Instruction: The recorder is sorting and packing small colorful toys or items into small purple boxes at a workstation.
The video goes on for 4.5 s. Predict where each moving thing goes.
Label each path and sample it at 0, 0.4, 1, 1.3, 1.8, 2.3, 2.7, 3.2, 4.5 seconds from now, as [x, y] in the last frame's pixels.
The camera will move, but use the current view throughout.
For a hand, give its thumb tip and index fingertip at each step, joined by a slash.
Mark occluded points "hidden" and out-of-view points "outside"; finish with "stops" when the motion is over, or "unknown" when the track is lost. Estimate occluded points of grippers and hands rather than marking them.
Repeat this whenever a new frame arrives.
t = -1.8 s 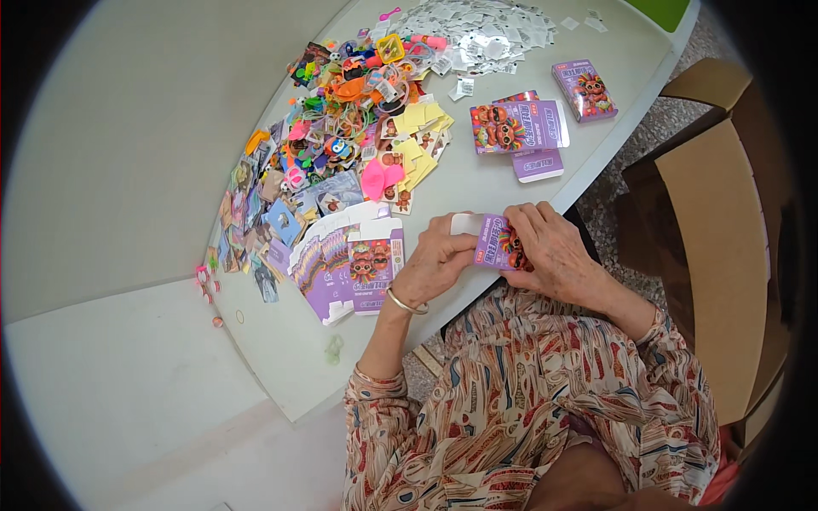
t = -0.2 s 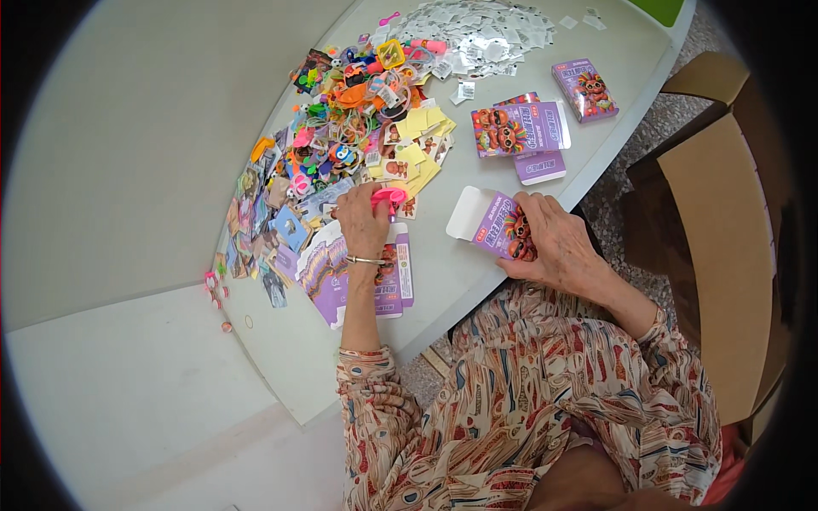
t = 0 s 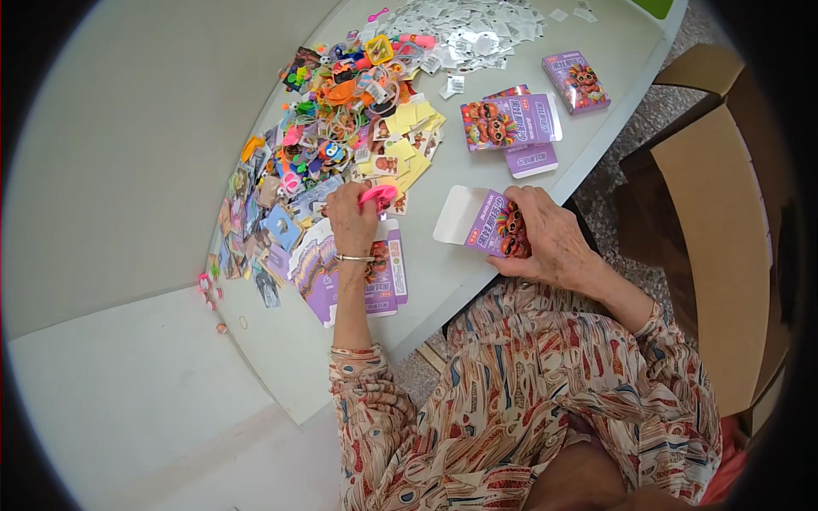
purple toy box: [496, 224] [510, 239] [520, 248] [525, 240] [505, 234] [521, 208] [523, 204] [508, 210] [492, 215]
pink rubbery toy: [378, 195] [362, 196] [386, 215] [398, 232] [489, 227] [503, 192] [508, 186] [496, 204] [470, 207]
left hand: [367, 200]/[366, 190] [355, 200]/[355, 195] [377, 219]/[364, 207] [391, 239]/[373, 217] [466, 244]/[470, 211] [447, 88]/[438, 85] [433, 80]/[430, 75] [481, 195]/[483, 188] [317, 203]/[299, 199]
right hand: [501, 257]/[509, 194] [508, 265]/[511, 194] [506, 278]/[515, 202] [505, 273]/[517, 197] [503, 258]/[516, 196] [512, 240]/[540, 171] [514, 237]/[542, 168] [505, 241]/[525, 175] [491, 247]/[502, 183]

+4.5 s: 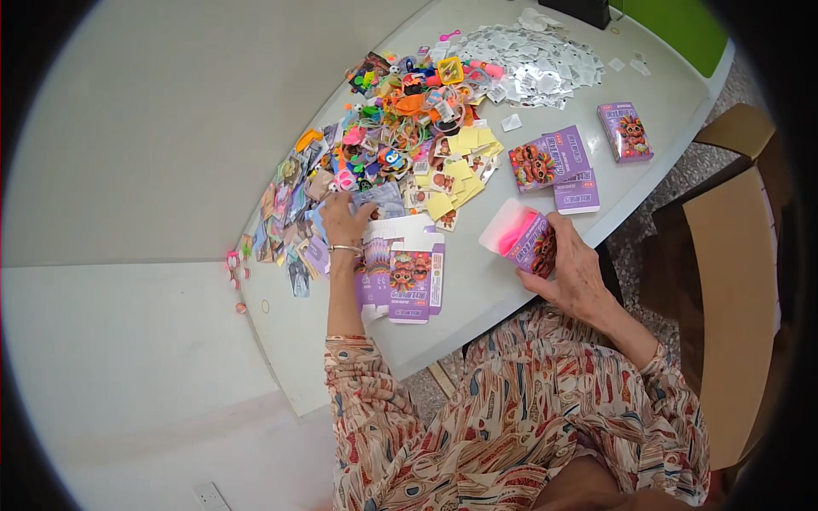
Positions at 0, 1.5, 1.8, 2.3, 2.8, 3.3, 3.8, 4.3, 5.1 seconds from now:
gray-blue picture card: [377, 201] [513, 224] [523, 221] [512, 222] [512, 220] hidden hidden hidden hidden
left hand: [364, 203]/[348, 196] [483, 238]/[499, 215] [507, 240]/[514, 218] [480, 190]/[482, 177] [406, 145]/[409, 146] [498, 215]/[510, 203] [498, 228]/[500, 204] [502, 221]/[519, 219] [529, 228]/[537, 206]
right hand: [527, 273]/[548, 215] [528, 267]/[551, 212] [525, 274]/[546, 217] [524, 267]/[546, 213] [522, 266]/[545, 212] [522, 268]/[544, 199] [523, 263]/[549, 202] [524, 256]/[558, 191] [535, 260]/[557, 198]

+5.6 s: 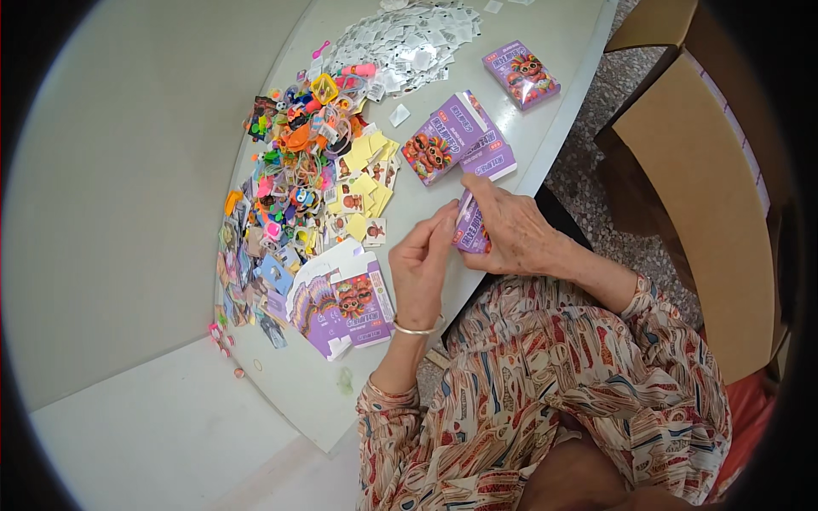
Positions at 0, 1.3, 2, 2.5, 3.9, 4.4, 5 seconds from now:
purple toy box: [472, 224] [478, 232] [486, 220] [482, 236] [503, 56] [516, 64] [516, 64]
purple toy box: [442, 139] [442, 139] [442, 139] [442, 139] [440, 137] [520, 159] [523, 161]
left hand: [454, 225]/[449, 201] [467, 242]/[462, 212] [474, 219]/[474, 181] [467, 208]/[472, 192] [457, 170]/[413, 120] [414, 134]/[404, 116] [391, 83]/[392, 82]
right hand: [471, 247]/[469, 176] [474, 245]/[470, 200] [484, 248]/[485, 162] [480, 263]/[475, 182] [489, 69]/[528, 2] [506, 195]/[526, 118] [515, 195]/[536, 121]

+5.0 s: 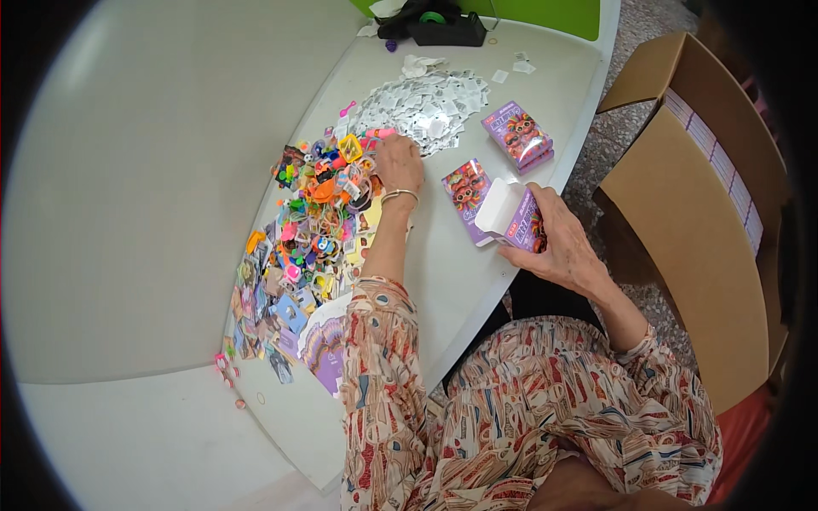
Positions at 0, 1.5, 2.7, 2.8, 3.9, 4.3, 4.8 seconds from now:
purple toy box: [519, 220] [470, 255] [468, 256] [467, 258] [460, 273] [465, 266] [467, 274]
orange and blue plastic toy: hidden hidden [334, 213] [333, 214] [375, 214] [399, 230] hidden
small flat doll figure: hidden hidden [361, 226] [359, 224] [415, 232] stops
left hand: [409, 146]/[410, 144] [443, 253]/[448, 235] [329, 220]/[334, 218] [329, 220]/[334, 218] [368, 212]/[365, 199] [387, 230]/[386, 216] [445, 278]/[446, 267]
right hand: [512, 250]/[531, 184] [467, 282]/[471, 221] [463, 287]/[474, 222] [462, 287]/[473, 223] [459, 301]/[465, 243] [462, 296]/[470, 235] [462, 297]/[465, 244]

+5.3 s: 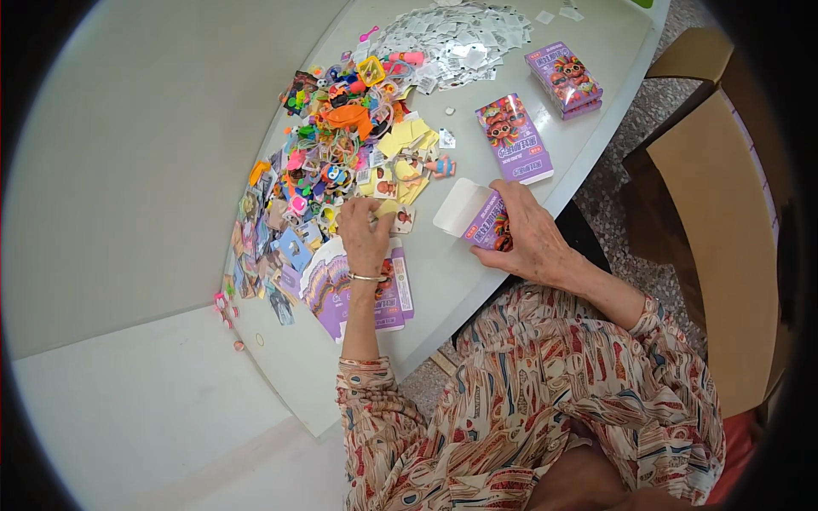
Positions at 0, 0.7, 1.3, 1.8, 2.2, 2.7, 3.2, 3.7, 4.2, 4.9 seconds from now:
purple toy box: [488, 222] [485, 225] [487, 225] [509, 212] [508, 205] [492, 225] [503, 243] [484, 223] [481, 228] [487, 225]
yellow-backed sticker: [386, 210] [469, 203] [467, 204] [505, 206] [507, 201] [491, 221] hidden hidden hidden hidden
blue picture card: [294, 249] [294, 249] [294, 249] [294, 249] [298, 243] [302, 238] [287, 230] [391, 219] [467, 215] [479, 212]
left hand: [384, 211]/[374, 203] [456, 218]/[453, 214] [446, 217]/[447, 204] [402, 186]/[400, 175] [316, 221]/[294, 215] [307, 243]/[280, 234] [267, 233]/[267, 236] [339, 253]/[330, 246] [445, 240]/[449, 225] [452, 219]/[459, 203]
right hand: [481, 249]/[492, 184] [481, 250]/[489, 187] [477, 255]/[492, 184] [489, 244]/[524, 166] [493, 239]/[519, 164] [479, 254]/[493, 183] [489, 265]/[501, 202] [477, 250]/[491, 188] [471, 252]/[484, 192] [475, 248]/[482, 183]

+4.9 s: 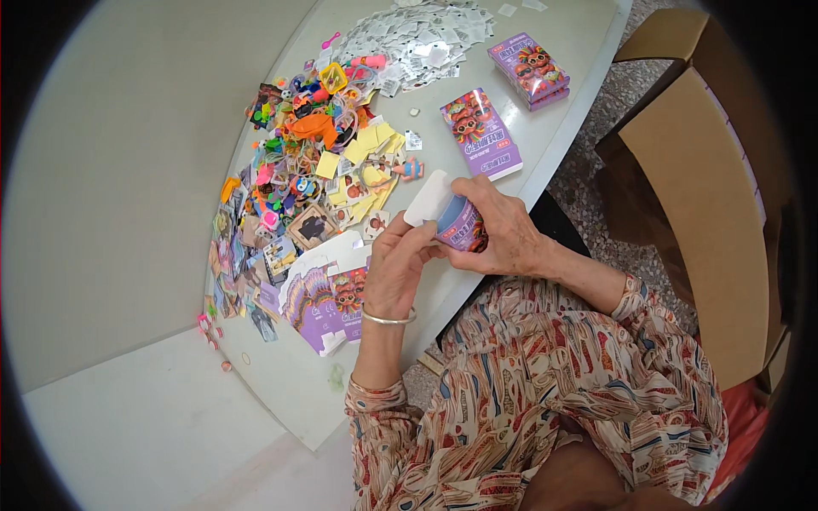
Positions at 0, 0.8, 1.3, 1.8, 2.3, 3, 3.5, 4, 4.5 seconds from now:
purple toy box: [461, 225] [472, 226] [471, 226] [474, 229] [477, 230] [476, 231] [492, 179] [508, 48] [527, 55]
purple toy box: [481, 133] [481, 133] [481, 133] [481, 133] [481, 133] [481, 133] [481, 133] [477, 125] [492, 199]
left hand: [425, 222]/[431, 205] [458, 230]/[456, 210] [449, 224]/[450, 210] [457, 238]/[459, 218] [457, 241]/[459, 219] [458, 245]/[459, 220] [461, 212]/[442, 182] [515, 154]/[477, 115] [448, 180]/[465, 191]
right hand: [451, 248]/[453, 182] [468, 252]/[472, 179] [467, 253]/[475, 178] [470, 254]/[468, 191] [470, 255]/[471, 188] [472, 258]/[471, 191] [485, 209]/[502, 133] [495, 76]/[523, 28] [524, 222]/[500, 157]

